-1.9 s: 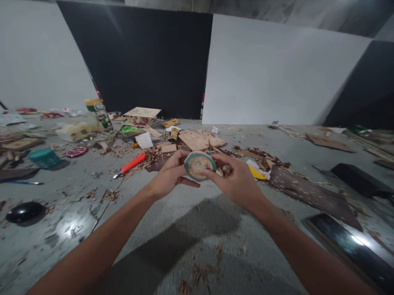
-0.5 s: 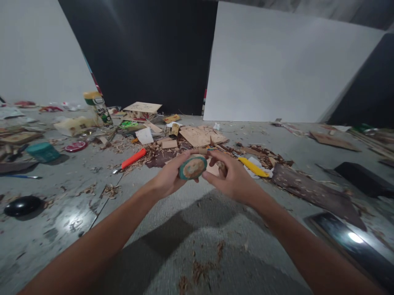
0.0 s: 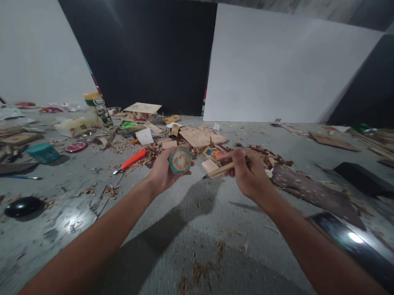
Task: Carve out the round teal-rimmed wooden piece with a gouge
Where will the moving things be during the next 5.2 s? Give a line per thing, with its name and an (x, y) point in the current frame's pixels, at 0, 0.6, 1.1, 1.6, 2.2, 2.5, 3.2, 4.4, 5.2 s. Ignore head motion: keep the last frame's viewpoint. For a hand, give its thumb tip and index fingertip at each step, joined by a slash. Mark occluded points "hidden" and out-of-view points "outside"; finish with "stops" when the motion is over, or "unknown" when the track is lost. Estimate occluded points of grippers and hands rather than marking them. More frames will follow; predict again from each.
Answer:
round teal-rimmed wooden piece: (181, 161) (185, 159) (184, 158) (186, 162) (193, 167) (193, 168) (190, 167) (191, 168) (192, 171)
wooden-handled gouge: (224, 169) (222, 176) (218, 184) (226, 177) (225, 192) (229, 193) (227, 182) (226, 179) (228, 184)
left hand: (180, 149)/(189, 150) (181, 146)/(193, 140) (179, 144)/(190, 140) (181, 146)/(194, 142) (188, 152)/(202, 149) (192, 154)/(203, 151) (183, 152)/(193, 148) (184, 154)/(196, 150) (189, 155)/(201, 154)
right hand: (233, 148)/(219, 163) (213, 173)/(200, 175) (213, 188)/(200, 180) (219, 179)/(208, 174) (202, 183)/(194, 180) (205, 182)/(197, 183) (220, 169)/(206, 174) (220, 166)/(210, 171) (216, 172)/(203, 175)

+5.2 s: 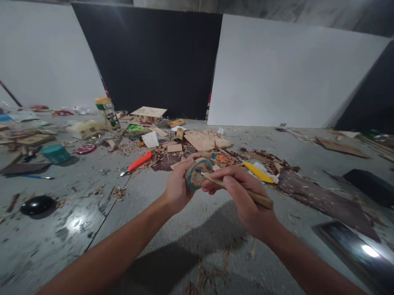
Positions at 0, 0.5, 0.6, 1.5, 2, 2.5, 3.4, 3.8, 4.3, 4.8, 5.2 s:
round teal-rimmed wooden piece: (199, 174) (198, 176) (198, 175) hidden hidden (197, 148) (199, 147) (199, 148) (197, 144) (191, 147) (186, 142)
wooden-handled gouge: (235, 188) (236, 194) (236, 194) (199, 65) (226, 94) (268, 147) (238, 160) (228, 162) (236, 157) (232, 159) (220, 156)
left hand: (196, 159)/(208, 158) (200, 161)/(209, 161) (201, 161)/(210, 162) (290, 278)/(300, 275) (241, 197)/(257, 193) (203, 143)/(205, 129) (197, 160)/(209, 134) (197, 157)/(205, 134) (200, 156)/(204, 129) (191, 134)/(195, 132) (181, 128)/(195, 124)
right hand: (223, 175)/(211, 179) (221, 181)/(209, 185) (222, 181)/(210, 186) (195, 55)/(187, 62) (215, 84)/(211, 93) (239, 140)/(234, 148) (226, 157)/(214, 150) (218, 160)/(206, 152) (233, 148)/(221, 157) (224, 161)/(215, 158) (220, 160)/(210, 150)

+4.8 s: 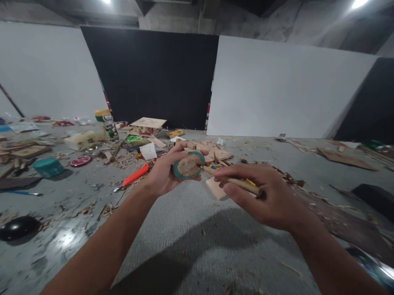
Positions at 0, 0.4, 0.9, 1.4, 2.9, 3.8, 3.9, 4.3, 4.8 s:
round teal-rimmed wooden piece: (189, 165) (183, 159) (182, 158) (183, 158) (180, 157) (188, 162) (187, 163) (189, 166) (192, 167)
wooden-handled gouge: (233, 181) (220, 174) (207, 171) (207, 170) (199, 185) (207, 180) stops
left hand: (189, 151)/(192, 148) (178, 145)/(193, 140) (176, 146)/(187, 140) (177, 146)/(189, 139) (173, 141)/(187, 138) (183, 146)/(196, 144) (183, 148)/(195, 146) (190, 151)/(202, 153) (192, 151)/(204, 154)
right hand: (224, 183)/(214, 179) (220, 179)/(209, 167) (210, 178)/(198, 163) (211, 169)/(199, 165) (213, 189)/(199, 218) (206, 184)/(193, 169) (206, 185)/(193, 170) (211, 182)/(195, 167) (207, 182)/(196, 169)

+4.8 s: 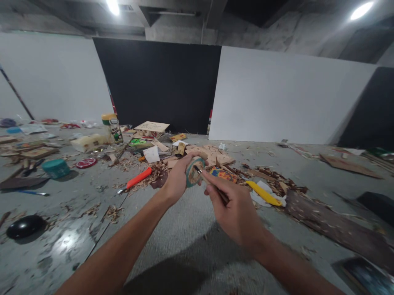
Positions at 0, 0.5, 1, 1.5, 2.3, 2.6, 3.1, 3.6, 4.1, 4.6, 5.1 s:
round teal-rimmed wooden piece: (195, 170) (194, 169) (190, 168) (187, 164) (189, 164) (191, 165) (192, 167) (187, 162) (189, 163) (195, 167) (193, 169)
wooden-handled gouge: (212, 184) (210, 177) (222, 180) (210, 182) (214, 178) (215, 181) (214, 177) (212, 177) (213, 175) (209, 176) (209, 177)
left hand: (195, 155)/(207, 159) (190, 153)/(204, 152) (188, 151)/(203, 150) (181, 149)/(194, 146) (183, 145)/(197, 145) (185, 150)/(197, 146) (187, 152)/(197, 148) (179, 144)/(193, 141) (183, 147)/(196, 142) (186, 154)/(195, 147) (183, 156)/(193, 148)
right hand: (210, 186)/(199, 173) (213, 175)/(202, 168) (221, 182)/(208, 171) (214, 185)/(202, 172) (216, 183)/(203, 170) (215, 182)/(203, 171) (212, 182)/(203, 171) (214, 180)/(203, 170) (212, 179)/(213, 194) (206, 179)/(209, 195) (204, 179)/(212, 195)

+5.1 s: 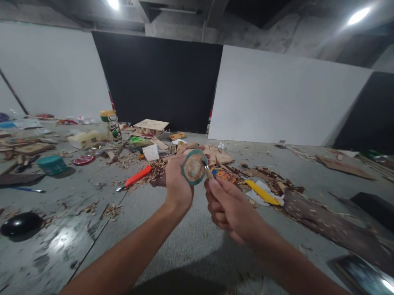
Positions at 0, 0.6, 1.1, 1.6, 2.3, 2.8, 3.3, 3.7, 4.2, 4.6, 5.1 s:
wooden-handled gouge: (210, 175) (216, 171) (220, 171) (209, 182) (205, 186) (204, 189) (203, 189) (203, 189) (208, 185) (211, 184) (212, 187)
left hand: (185, 154)/(195, 146) (190, 150)/(202, 147) (193, 154)/(204, 148) (189, 149)/(204, 146) (192, 149)/(209, 148) (192, 150)/(207, 147) (191, 152)/(205, 145) (188, 151)/(203, 143) (191, 152)/(208, 146) (199, 155)/(212, 148) (203, 161)/(217, 158)
right hand: (205, 177)/(213, 193) (212, 174)/(216, 189) (220, 173)/(224, 186) (209, 185)/(210, 196) (206, 191)/(208, 204) (202, 191)/(209, 209) (203, 192)/(206, 209) (201, 190)/(205, 209) (211, 190)/(208, 201) (214, 193)/(210, 202) (212, 191)/(206, 204)

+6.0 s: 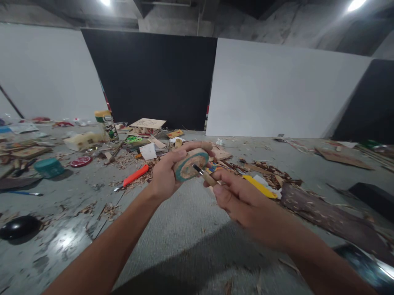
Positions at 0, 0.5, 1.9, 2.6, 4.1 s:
wooden-handled gouge: (210, 179) (207, 185) (214, 181) (210, 176) (218, 179)
left hand: (188, 151)/(212, 151) (191, 153)/(213, 149) (188, 154)/(204, 146) (191, 152)/(212, 150) (189, 149)/(211, 150)
right hand: (211, 186)/(208, 193) (209, 190)/(205, 204) (210, 176)/(204, 189) (211, 182)/(206, 193) (218, 182)/(206, 168)

